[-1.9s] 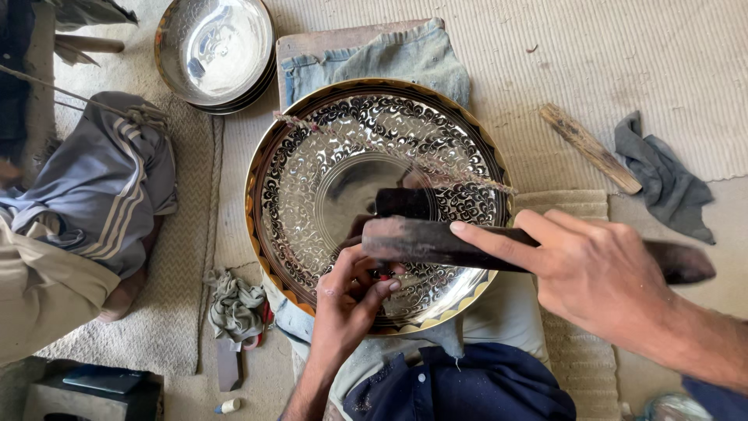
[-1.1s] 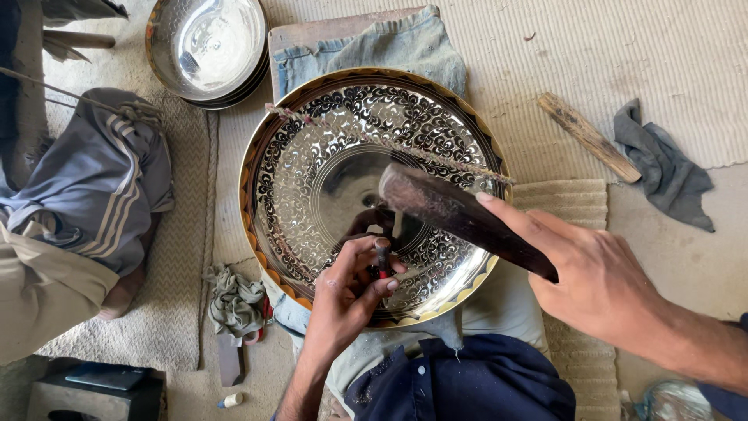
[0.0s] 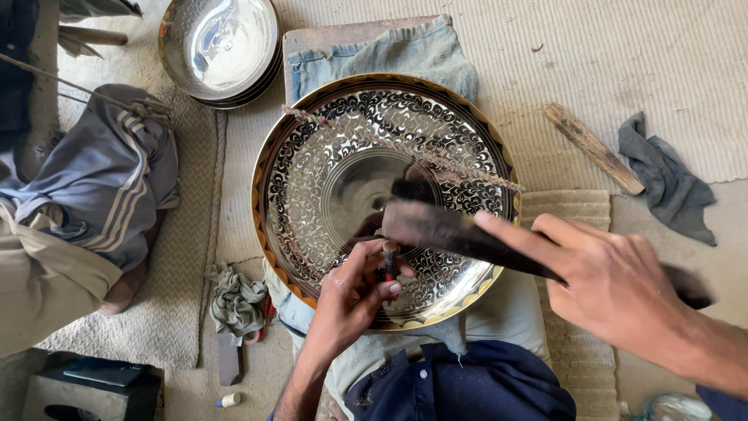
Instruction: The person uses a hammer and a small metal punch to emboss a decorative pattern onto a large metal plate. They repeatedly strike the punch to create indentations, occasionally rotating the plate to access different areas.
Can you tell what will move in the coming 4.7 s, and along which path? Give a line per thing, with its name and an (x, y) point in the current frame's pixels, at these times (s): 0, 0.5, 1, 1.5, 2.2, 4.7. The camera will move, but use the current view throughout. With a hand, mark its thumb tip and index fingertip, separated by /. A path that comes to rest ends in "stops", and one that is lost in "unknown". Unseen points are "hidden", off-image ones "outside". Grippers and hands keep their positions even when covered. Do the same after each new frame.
dark wooden mallet stick: (532, 251) (537, 247) (557, 228) hidden hidden (648, 331)
red-banded metal punch: (388, 269) (386, 268) (243, 293) hidden hidden (404, 391)
red-banded metal punch: hidden hidden hidden (623, 298) (623, 298) (677, 299)
left hand: (395, 283)/(394, 245) (393, 282)/(390, 246) (256, 290)/(214, 280) (326, 395)/(304, 384) (344, 364)/(326, 355) (343, 344)/(339, 333)
right hand: (559, 271)/(487, 213) (569, 249)/(491, 215) (563, 252)/(590, 203) (530, 327)/(545, 291) (517, 319)/(529, 281) (691, 316)/(682, 290)

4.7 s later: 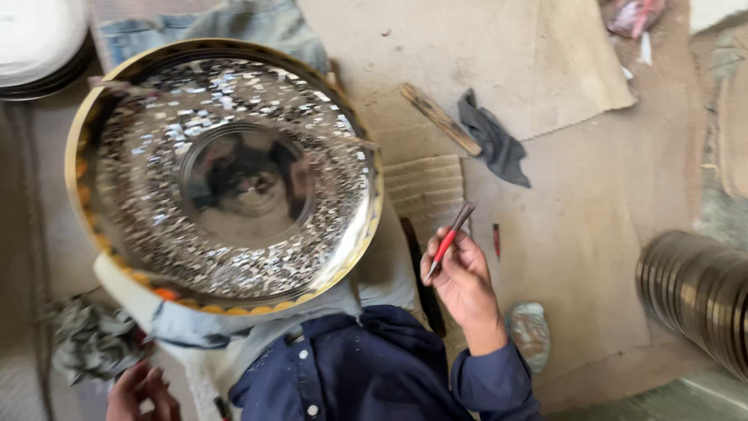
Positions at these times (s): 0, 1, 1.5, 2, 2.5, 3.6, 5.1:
dark wooden mallet stick: (421, 275) (408, 272) (470, 210) (447, 211) (402, 197) (387, 193) (414, 203)
red-banded metal punch: (448, 242) (275, 253) (302, 244) stops
left hand: (129, 384)/(119, 373) (280, 270)/(263, 231) (307, 256)/(288, 220) (306, 254)/(289, 213) (299, 254)/(281, 213) (295, 253)/(281, 206) (293, 256)/(280, 210)
right hand: (446, 254)/(439, 234) (414, 300)/(419, 263) (444, 260)/(449, 216) (436, 265)/(440, 219) (411, 241)/(399, 171) (428, 216)/(365, 157) (429, 217)/(360, 165)

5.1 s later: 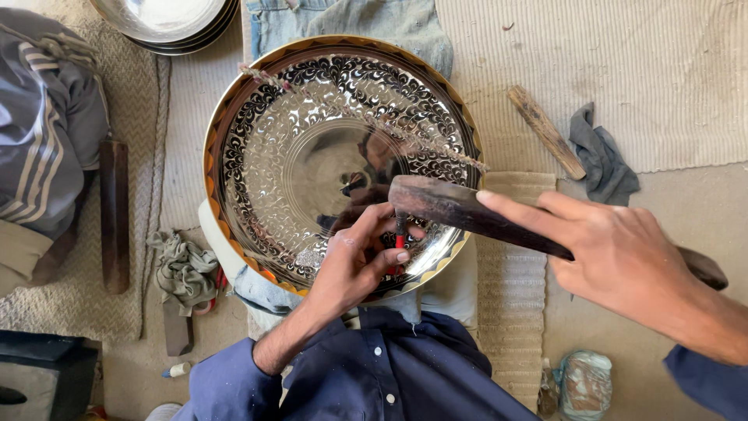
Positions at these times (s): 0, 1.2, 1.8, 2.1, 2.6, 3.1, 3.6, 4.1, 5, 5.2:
dark wooden mallet stick: (538, 229) (513, 207) (499, 230) (511, 207) (506, 211) (488, 249) (490, 233) (509, 230) (473, 259) (485, 241)
red-banded metal punch: (400, 237) (400, 237) (397, 241) (397, 240) (396, 243) (395, 246) (392, 247) (390, 246) stops
left hand: (403, 253)/(401, 205) (403, 255)/(402, 206) (399, 257)/(401, 209) (396, 260)/(399, 214) (394, 260)/(400, 214) (392, 263)/(401, 218) (392, 263)/(400, 218) (387, 265)/(397, 220) (383, 267)/(393, 222) (381, 268)/(393, 224)
right hand: (556, 250)/(496, 178) (540, 254)/(501, 173) (537, 261)/(509, 171) (534, 268)/(507, 177) (534, 269)/(511, 179) (530, 283)/(493, 193) (523, 278)/(502, 191) (516, 287)/(501, 197) (508, 298)/(484, 211) (506, 294)/(499, 203)

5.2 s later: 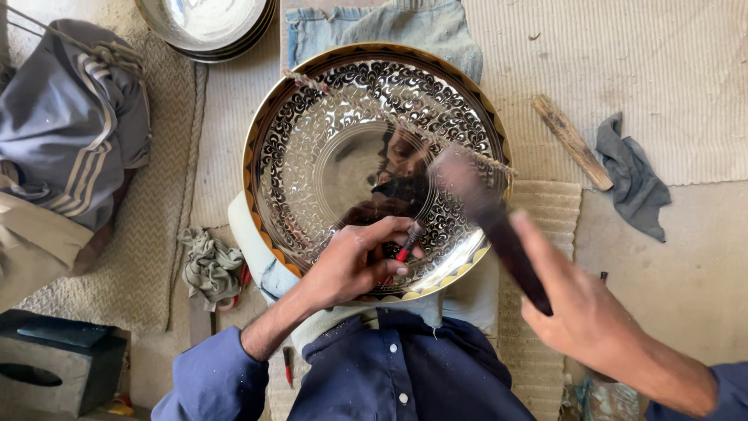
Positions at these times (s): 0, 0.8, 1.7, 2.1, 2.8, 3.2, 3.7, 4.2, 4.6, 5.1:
dark wooden mallet stick: (505, 246) (509, 254) (510, 258) (486, 281) (510, 269) (489, 284) (512, 271) (488, 281) (504, 275) (482, 288)
red-banded metal punch: (406, 250) (401, 253) (398, 252) (397, 255) (394, 257) (394, 258) stops
left hand: (400, 268)/(413, 226) (396, 267)/(418, 226) (391, 269)/(413, 227) (390, 270)/(412, 229) (382, 272)/(410, 233) (385, 273)/(414, 234) (385, 274)/(411, 241) stops
right hand: (525, 300)/(520, 209) (524, 307)/(511, 217) (515, 310)/(510, 223) (504, 314)/(506, 231) (506, 314)/(509, 230) (495, 323)/(506, 235) (494, 325)/(513, 245) (488, 336)/(509, 254) (481, 336)/(507, 257) (471, 339)/(503, 260)

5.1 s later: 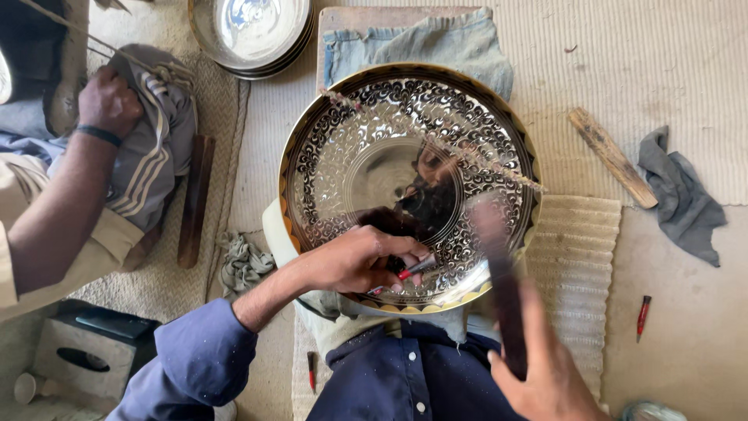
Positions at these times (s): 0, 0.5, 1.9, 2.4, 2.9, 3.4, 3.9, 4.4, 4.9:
dark wooden mallet stick: (505, 304) (481, 307) (467, 311) (466, 307) (467, 304) (467, 302) (464, 303) (469, 301) (497, 294)
red-banded metal punch: (409, 272) (404, 271) (395, 273) (392, 274) (390, 272) (388, 268) (384, 267) stops
left hand: (399, 287)/(431, 253) (392, 281)/(430, 256) (387, 290)/(421, 263) (385, 289)/(420, 262) (384, 288)/(420, 259) (382, 285)/(419, 258) (377, 282)/(414, 257) (376, 280)/(412, 254) (375, 277)/(411, 257)
right hand: (493, 357)/(528, 276) (488, 358)/(521, 284) (470, 359)/(511, 294) (466, 360)/(507, 300) (466, 357)/(504, 303) (463, 357)/(508, 297) (461, 357)/(504, 295) (458, 357)/(501, 294) (466, 351)/(506, 295)

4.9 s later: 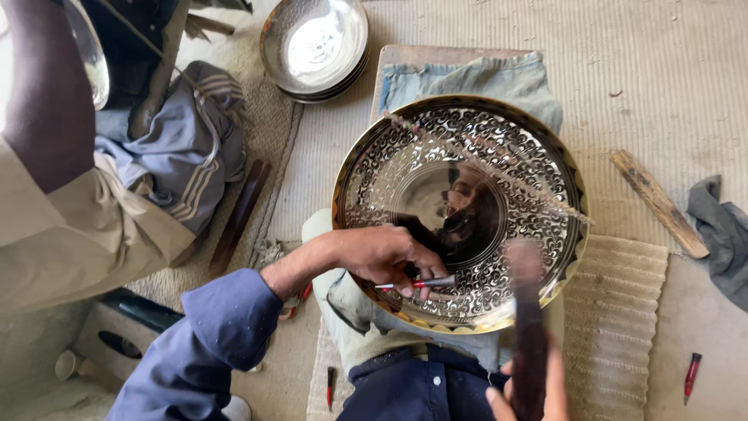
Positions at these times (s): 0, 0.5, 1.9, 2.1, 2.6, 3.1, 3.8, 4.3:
dark wooden mallet stick: (528, 333) (620, 322) (550, 322) (572, 328) (491, 314) (471, 314) (527, 319) (524, 313)
red-banded metal punch: (418, 284) (257, 108) (416, 279) (417, 280) (417, 281) (413, 279) stops
left hand: (411, 297)/(448, 282) (261, 110)/(245, 77) (405, 294)/(453, 270) (404, 294)/(453, 272) (405, 293)/(452, 272) (404, 294)/(450, 274) (403, 291)/(449, 272) (403, 287)/(446, 273)
right hand: (492, 390)/(538, 335) (537, 367)/(614, 325) (511, 378)/(546, 331) (507, 377)/(539, 339) (469, 368)/(515, 316) (469, 365)/(516, 313) (477, 365)/(530, 320) (465, 368)/(509, 319)

